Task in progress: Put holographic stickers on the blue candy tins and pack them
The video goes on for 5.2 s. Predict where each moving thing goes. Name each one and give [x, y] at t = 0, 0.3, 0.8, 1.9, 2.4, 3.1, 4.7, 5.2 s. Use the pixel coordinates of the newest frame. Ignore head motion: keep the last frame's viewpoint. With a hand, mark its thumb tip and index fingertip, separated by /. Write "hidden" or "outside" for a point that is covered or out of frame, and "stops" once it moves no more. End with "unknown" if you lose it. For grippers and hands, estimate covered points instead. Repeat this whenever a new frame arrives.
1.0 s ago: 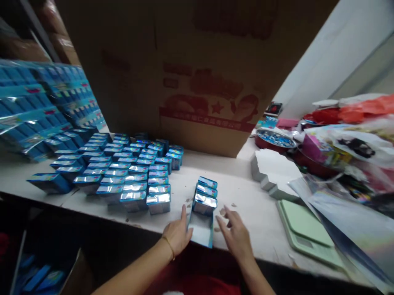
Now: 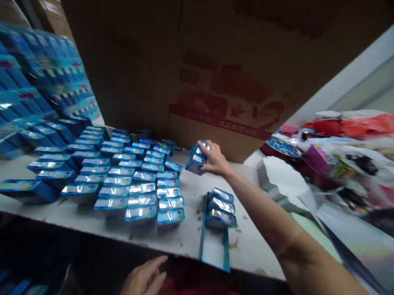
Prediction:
bunch of three blue candy tins: [198, 159] [246, 250] [227, 251] [225, 242] [227, 244] [225, 243] [225, 241] [229, 241]
right hand: [200, 171]/[198, 144] [260, 283]/[262, 221] [236, 278]/[231, 236] [252, 262]/[247, 233] [254, 267]/[251, 243] [244, 280]/[235, 260] [254, 258]/[251, 232] [372, 286]/[371, 282]

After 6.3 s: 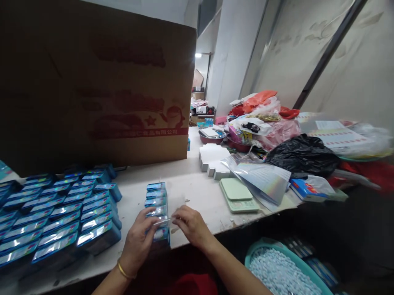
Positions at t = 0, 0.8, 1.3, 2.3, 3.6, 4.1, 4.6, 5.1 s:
clear plastic sleeve: [169, 205] [165, 208] [157, 152] [155, 185] [157, 183] [156, 187] [158, 193] [161, 191]
left hand: [156, 224]/[160, 221] [147, 233]/[149, 227] [129, 166]/[120, 159] [146, 198]/[146, 199] [150, 196]/[150, 200] [150, 200]/[151, 203] [147, 212]/[151, 206] [149, 213]/[153, 209]
right hand: [175, 221]/[172, 222] [191, 219]/[190, 221] [177, 158]/[184, 146] [170, 195]/[170, 195] [173, 199]/[170, 203] [173, 198]/[171, 201] [173, 208]/[170, 203] [176, 214]/[172, 209]

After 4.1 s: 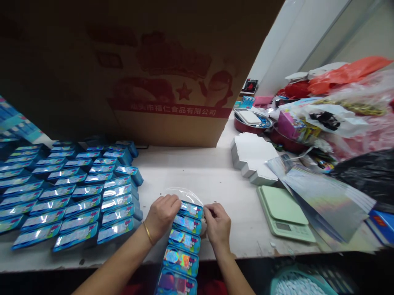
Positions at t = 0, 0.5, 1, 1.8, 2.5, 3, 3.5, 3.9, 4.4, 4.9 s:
blue display tray with candy tins: [183, 250] [183, 250] [183, 250] [183, 250] [183, 250] [183, 250] [181, 269] [183, 240] [185, 233] [174, 150]
bunch of three blue candy tins: [179, 276] [179, 276] [179, 276] [179, 276] [179, 276] [179, 276] outside [180, 261] [182, 251] [164, 148]
clear plastic sleeve: [186, 187] [189, 200] [191, 197] [186, 187] [191, 184] [186, 222] [183, 232] [183, 223] [185, 223] [172, 151]
left hand: [178, 205]/[178, 208] [174, 222]/[180, 216] [177, 225]/[183, 221] [167, 238]/[174, 236] [170, 223]/[168, 228] [152, 280]/[150, 288] [160, 277]/[159, 280] [153, 271]/[151, 279] [160, 281]/[160, 289] outside
right hand: [207, 208]/[204, 210] [208, 225]/[205, 218] [212, 233]/[208, 226] [205, 240]/[199, 239] [206, 230]/[204, 235] outside outside outside outside outside

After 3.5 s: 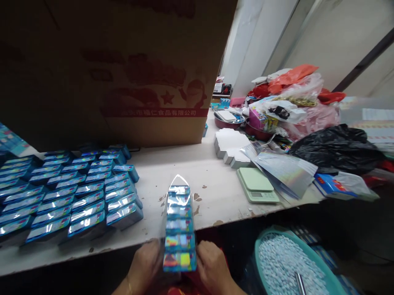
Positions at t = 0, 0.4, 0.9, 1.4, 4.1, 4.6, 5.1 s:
blue display tray with candy tins: [179, 229] [179, 215] [181, 213] [164, 148] stops
bunch of three blue candy tins: [180, 244] [178, 228] [180, 226] [155, 148] stops
clear plastic sleeve: [179, 215] [179, 208] [181, 207] [162, 149] stops
white and blue foldable cardboard tray: [233, 143] [233, 143] [233, 143] [233, 143] [233, 143] [234, 141] [208, 193]
left hand: [163, 241]/[163, 246] [157, 241]/[156, 249] [163, 247]/[164, 255] [162, 252]/[166, 261] unknown
right hand: [198, 250]/[199, 259] [198, 248]/[198, 257] [174, 273]/[165, 266] [185, 248]/[183, 257] [229, 161]/[230, 151] [231, 154]/[232, 155] [192, 202]/[191, 205]

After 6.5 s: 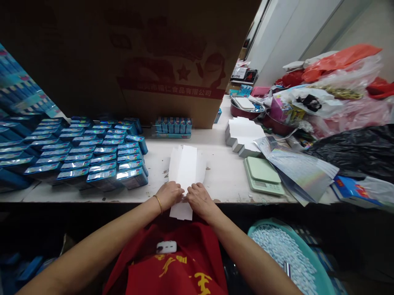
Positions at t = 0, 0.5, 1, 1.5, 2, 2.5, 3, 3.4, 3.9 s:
white and blue foldable cardboard tray: [187, 179] [186, 177] [184, 167] [185, 168] [185, 169] [185, 170] [181, 171] [177, 172] [181, 176]
left hand: [184, 196]/[179, 198] [185, 196]/[182, 197] [179, 187]/[182, 185] [184, 191]/[184, 193] [183, 191]/[184, 192] [186, 198]/[183, 197] unknown
right hand: [189, 196]/[189, 199] [189, 215]/[183, 200] [195, 192]/[198, 177] [196, 195]/[198, 178] [193, 197]/[189, 188] [192, 192]/[191, 196] [184, 194]/[182, 194] [181, 197]/[181, 200] [183, 205]/[180, 205]

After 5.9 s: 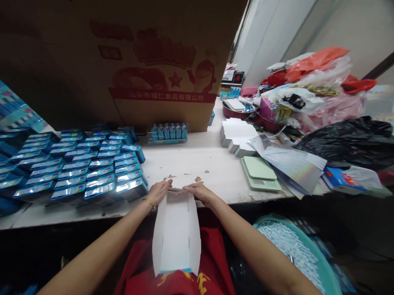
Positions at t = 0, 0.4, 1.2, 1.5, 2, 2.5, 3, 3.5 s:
white and blue foldable cardboard tray: [177, 231] [176, 233] [180, 193] [181, 183] [182, 184] [183, 188] [183, 191] [181, 193]
left hand: [171, 180]/[173, 189] [172, 185]/[169, 191] [183, 221]/[186, 205] [176, 200]/[184, 190] [179, 196]/[175, 197] [172, 172]/[172, 166] [174, 181]/[175, 180] [172, 188]/[172, 180]
right hand: [184, 187]/[184, 191] [183, 192]/[180, 189] [199, 184]/[198, 181] [204, 186]/[205, 188] [187, 199]/[191, 196] [195, 177]/[190, 175] [193, 182]/[189, 179] [200, 175]/[201, 172]

